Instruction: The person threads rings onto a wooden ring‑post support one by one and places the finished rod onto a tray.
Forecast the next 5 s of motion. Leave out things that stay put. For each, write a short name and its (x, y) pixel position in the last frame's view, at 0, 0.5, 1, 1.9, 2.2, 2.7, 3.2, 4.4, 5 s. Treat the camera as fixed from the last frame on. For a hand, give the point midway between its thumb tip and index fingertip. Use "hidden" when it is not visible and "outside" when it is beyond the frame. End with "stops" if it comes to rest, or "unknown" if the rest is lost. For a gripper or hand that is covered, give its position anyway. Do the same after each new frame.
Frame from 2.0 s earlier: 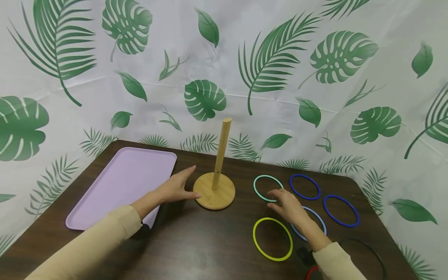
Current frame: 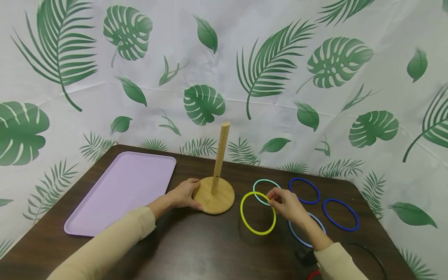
yellow ring: (258, 213) (257, 167) (245, 139) (225, 161) (223, 175) (218, 189) stops
right hand: (270, 200) (270, 162) (257, 136) (240, 157) (238, 170) (234, 182) (233, 182) (234, 181) (258, 176)

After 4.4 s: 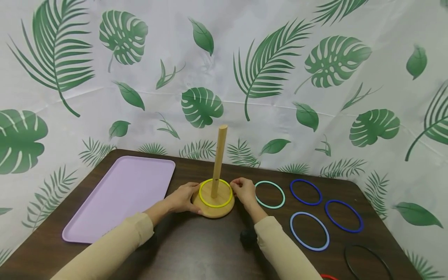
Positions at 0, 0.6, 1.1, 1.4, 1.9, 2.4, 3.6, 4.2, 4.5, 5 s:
mint green ring: (269, 194) (269, 194) (269, 194) (269, 194) (268, 195) (267, 195) (266, 182) (263, 155) (256, 143) (235, 135)
right hand: (234, 184) (257, 177) (280, 181) (283, 185) (284, 190) (285, 191) (283, 181) (276, 156) (269, 143) (251, 132)

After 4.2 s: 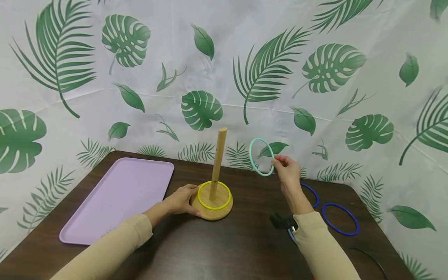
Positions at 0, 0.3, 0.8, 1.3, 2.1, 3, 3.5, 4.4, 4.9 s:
mint green ring: (262, 157) (255, 145) (234, 137) (222, 150) (219, 188) (216, 195) stops
right hand: (274, 158) (267, 146) (250, 134) (238, 146) (235, 180) (231, 185) stops

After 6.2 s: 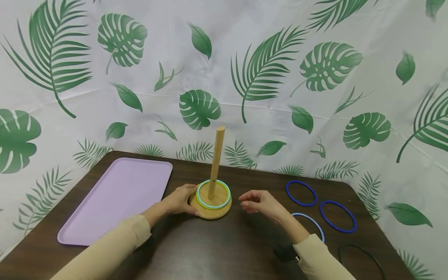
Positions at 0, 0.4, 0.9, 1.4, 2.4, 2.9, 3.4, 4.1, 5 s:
red ring: (324, 277) (324, 277) (324, 277) outside (317, 279) (314, 277) (303, 267) (282, 215) (249, 151)
right hand: (244, 202) (271, 226) (307, 260) (316, 272) (314, 274) (312, 270) (302, 246) (292, 199) (263, 142)

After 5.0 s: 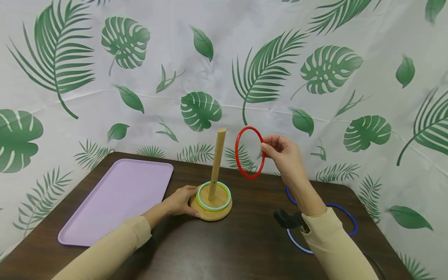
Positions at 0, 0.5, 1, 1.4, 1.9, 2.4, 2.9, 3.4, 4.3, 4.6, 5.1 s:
red ring: (250, 152) (233, 145) (219, 151) (219, 178) (216, 193) stops
right hand: (264, 144) (248, 136) (236, 144) (234, 169) (231, 185) (231, 187) (230, 188) (229, 188) (232, 187) (236, 186) (269, 189)

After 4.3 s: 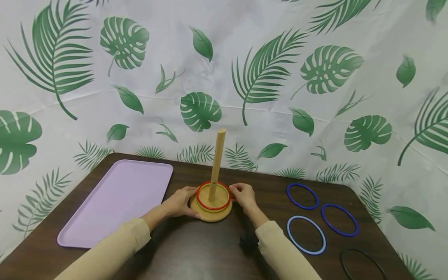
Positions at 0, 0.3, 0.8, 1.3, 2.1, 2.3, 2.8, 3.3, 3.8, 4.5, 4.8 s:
light blue ring: (306, 235) (306, 235) (306, 235) (306, 235) (306, 235) (303, 233) (299, 230) (298, 229) (292, 217) (279, 192) (272, 179)
right hand: (232, 187) (236, 186) (270, 189) (298, 203) (309, 217) (309, 218) (309, 219) (309, 218) (304, 206) (292, 181) (285, 170)

